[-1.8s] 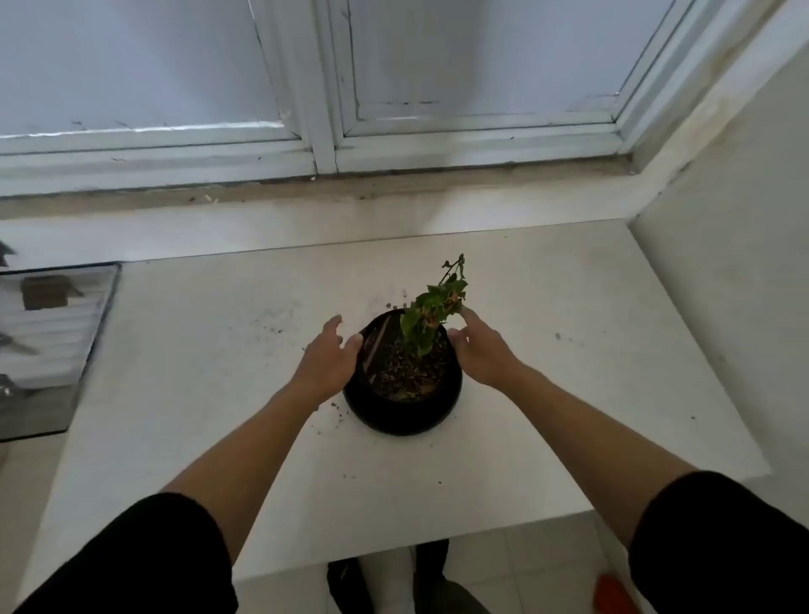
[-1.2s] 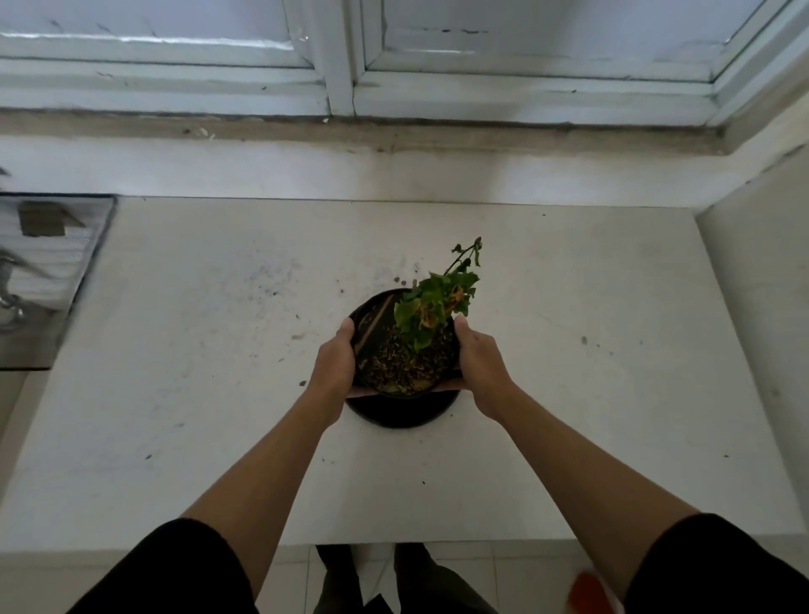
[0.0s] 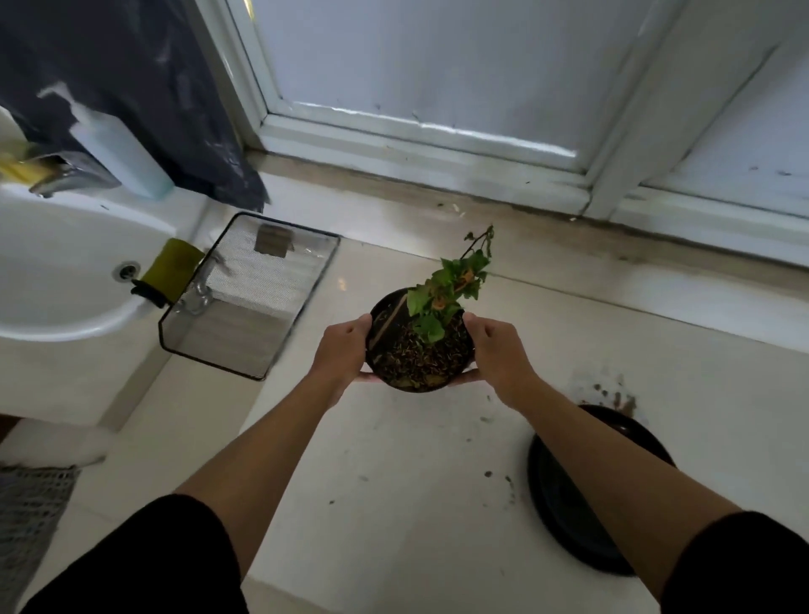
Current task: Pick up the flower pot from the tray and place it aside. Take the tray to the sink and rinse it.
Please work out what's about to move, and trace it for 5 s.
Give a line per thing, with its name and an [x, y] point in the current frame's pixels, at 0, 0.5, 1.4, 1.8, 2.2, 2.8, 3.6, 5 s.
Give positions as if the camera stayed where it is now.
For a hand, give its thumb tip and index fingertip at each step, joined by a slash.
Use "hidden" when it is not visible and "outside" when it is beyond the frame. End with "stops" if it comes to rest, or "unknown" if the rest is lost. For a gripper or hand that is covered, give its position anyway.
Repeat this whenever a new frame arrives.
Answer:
round black tray: [594, 494] [594, 494] [601, 485] [592, 481] [597, 468] [539, 477] [213, 473] outside
left hand: [368, 319]/[387, 332] [363, 311]/[384, 322] [543, 441]/[525, 424] [548, 460]/[537, 420] [543, 453]/[542, 414] [486, 461]/[471, 444] [88, 471]/[123, 474] outside
right hand: [467, 315]/[451, 331] [461, 314]/[444, 328] [652, 433]/[654, 444] [675, 492]/[674, 453] [696, 476]/[679, 439] [620, 439]/[609, 418] [249, 407]/[248, 399] [10, 223]/[28, 235]

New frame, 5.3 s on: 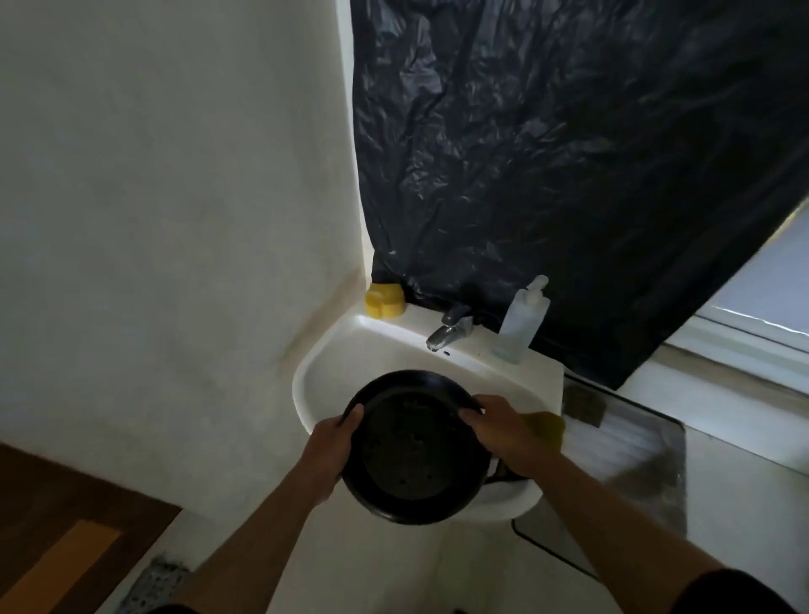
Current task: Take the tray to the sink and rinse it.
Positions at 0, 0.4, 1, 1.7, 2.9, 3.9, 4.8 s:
round black tray: [415, 447] [404, 418] [391, 400] [384, 376] [395, 355] [403, 381] [417, 398]
left hand: [362, 403]/[374, 419] [371, 396]/[368, 399] [358, 381]/[361, 382] [364, 350]/[360, 346] [367, 351]/[377, 337] [392, 334]/[379, 359] [373, 355]/[381, 376]
right hand: [463, 409]/[457, 410] [448, 389]/[444, 385] [439, 377]/[440, 384] [459, 300]/[447, 327] [453, 300]/[446, 326] [452, 301]/[443, 317] [455, 293]/[445, 298]

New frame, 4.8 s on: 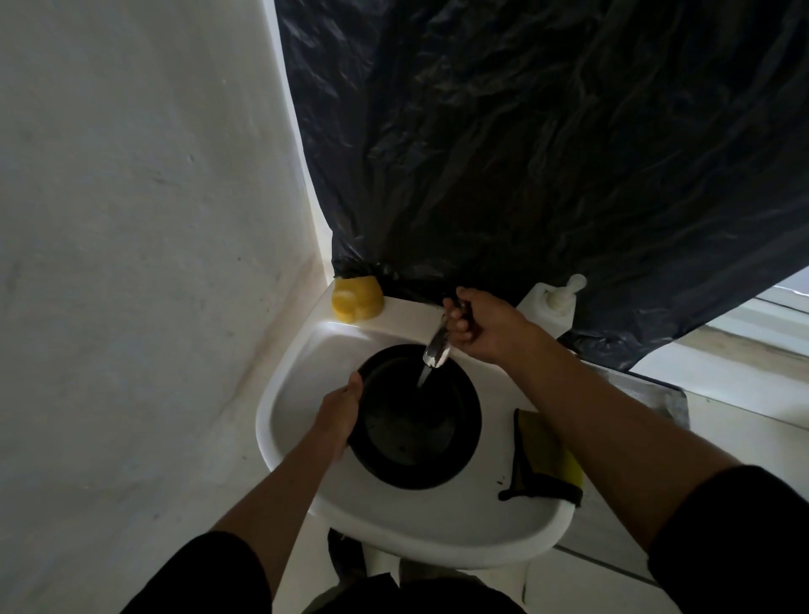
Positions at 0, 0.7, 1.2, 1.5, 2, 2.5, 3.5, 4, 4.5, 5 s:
round black tray: [415, 415] [412, 422] [416, 418] [421, 419] [406, 422] [386, 414] [376, 405] [405, 415] [422, 417] [429, 419]
left hand: [354, 373]/[365, 390] [350, 379]/[366, 401] [363, 414]/[361, 402] [364, 422]/[367, 407] [347, 421]/[349, 400] [334, 407]/[333, 386] [342, 405]/[331, 372] [345, 416]/[343, 401] [361, 427]/[362, 411] [381, 430]/[383, 415]
right hand: [456, 293]/[447, 306] [457, 400]/[464, 386] [477, 393]/[463, 377] [476, 386]/[470, 372] [464, 395]/[457, 379] [441, 391]/[438, 386] [428, 391]/[420, 381] [453, 389]/[458, 381] [462, 385]/[470, 376] [465, 382]/[468, 369]

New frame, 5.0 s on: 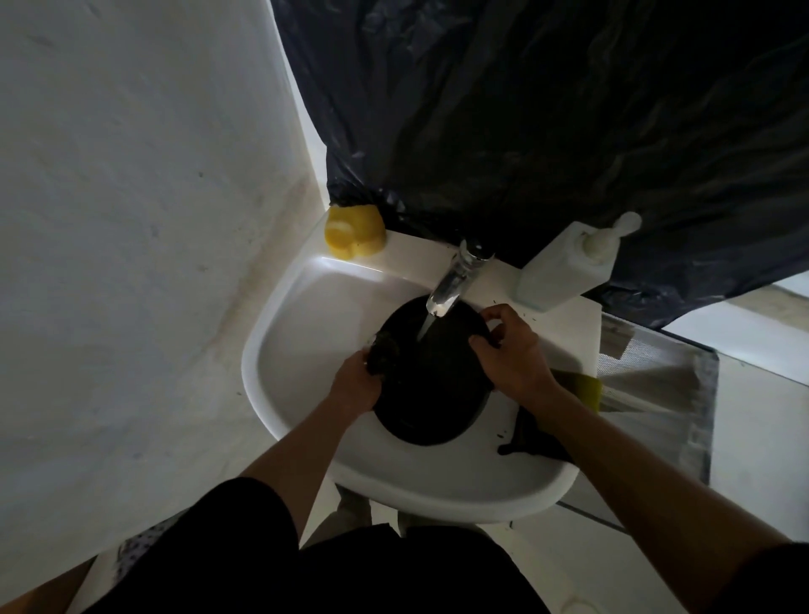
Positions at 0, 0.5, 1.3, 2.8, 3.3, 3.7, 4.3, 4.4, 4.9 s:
round black tray: [431, 370] [407, 374] [378, 361] [410, 370] [383, 365] [382, 365] [374, 352] [370, 354] [383, 372]
left hand: [379, 376]/[383, 360] [347, 351]/[339, 345] [339, 347]/[323, 338] [361, 378]/[352, 347] [333, 380]/[329, 342] [339, 364]/[328, 315] [295, 343]/[310, 358] [296, 351]/[313, 380] [316, 361]/[324, 384]
right hand: [474, 334]/[479, 319] [460, 350]/[461, 340] [414, 336]/[409, 336] [462, 362]/[458, 332] [438, 353]/[429, 338] [446, 370]/[434, 357] [442, 344]/[428, 352] [439, 340]/[430, 351] [439, 330]/[428, 355]

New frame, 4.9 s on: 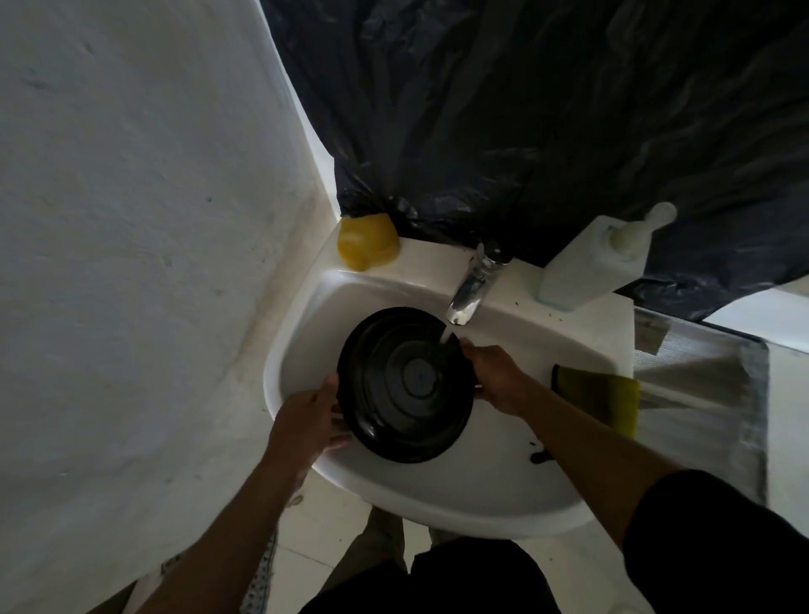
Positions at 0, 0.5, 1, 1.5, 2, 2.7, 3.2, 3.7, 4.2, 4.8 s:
round black tray: [406, 384] [426, 375] [470, 381] [444, 376] [407, 369] [397, 369] [422, 373] [447, 381] [408, 387] [393, 356]
left hand: [336, 378]/[347, 400] [393, 359]/[386, 365] [443, 367]/[422, 369] [421, 377]/[407, 375] [399, 364]/[354, 338] [366, 338]/[338, 338] [455, 344]/[422, 311] [415, 333]/[402, 324] [351, 335]/[350, 326] [314, 348]/[332, 371]
right hand: [461, 337]/[451, 362] [460, 354]/[476, 345] [489, 367]/[517, 343] [483, 356]/[500, 335] [424, 322]/[448, 326] [412, 312]/[430, 320] [456, 332]/[462, 348] [480, 330]/[481, 351] [455, 354]/[457, 351] [465, 332]/[451, 343]

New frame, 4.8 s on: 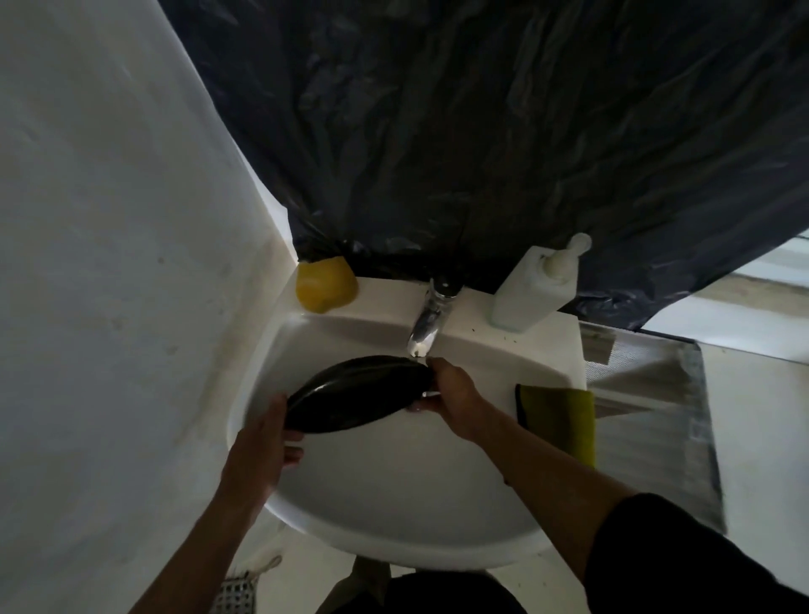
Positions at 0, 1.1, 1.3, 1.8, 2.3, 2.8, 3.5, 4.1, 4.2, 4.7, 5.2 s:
round black tray: [359, 394] [381, 409] [397, 416] [425, 414] [423, 422] [396, 419] [360, 401] [355, 382] [354, 384] stops
left hand: [277, 394]/[298, 416] [323, 397]/[322, 382] [333, 420]/[329, 403] [359, 415]/[366, 407] [355, 405]/[363, 397] [346, 420]/[331, 392] [314, 388]/[317, 339] [328, 376]/[330, 312] [328, 379]/[331, 313] [327, 378]/[328, 315] [324, 372]/[323, 308]
right hand: [428, 362]/[416, 374] [408, 370]/[412, 377] [432, 365]/[435, 371] [466, 364]/[470, 359] [468, 386]/[459, 387] [449, 393]/[445, 385] [455, 329]/[439, 340] [446, 263]/[435, 294] [443, 266]/[436, 295] [438, 283]/[437, 316] [436, 296]/[428, 335]

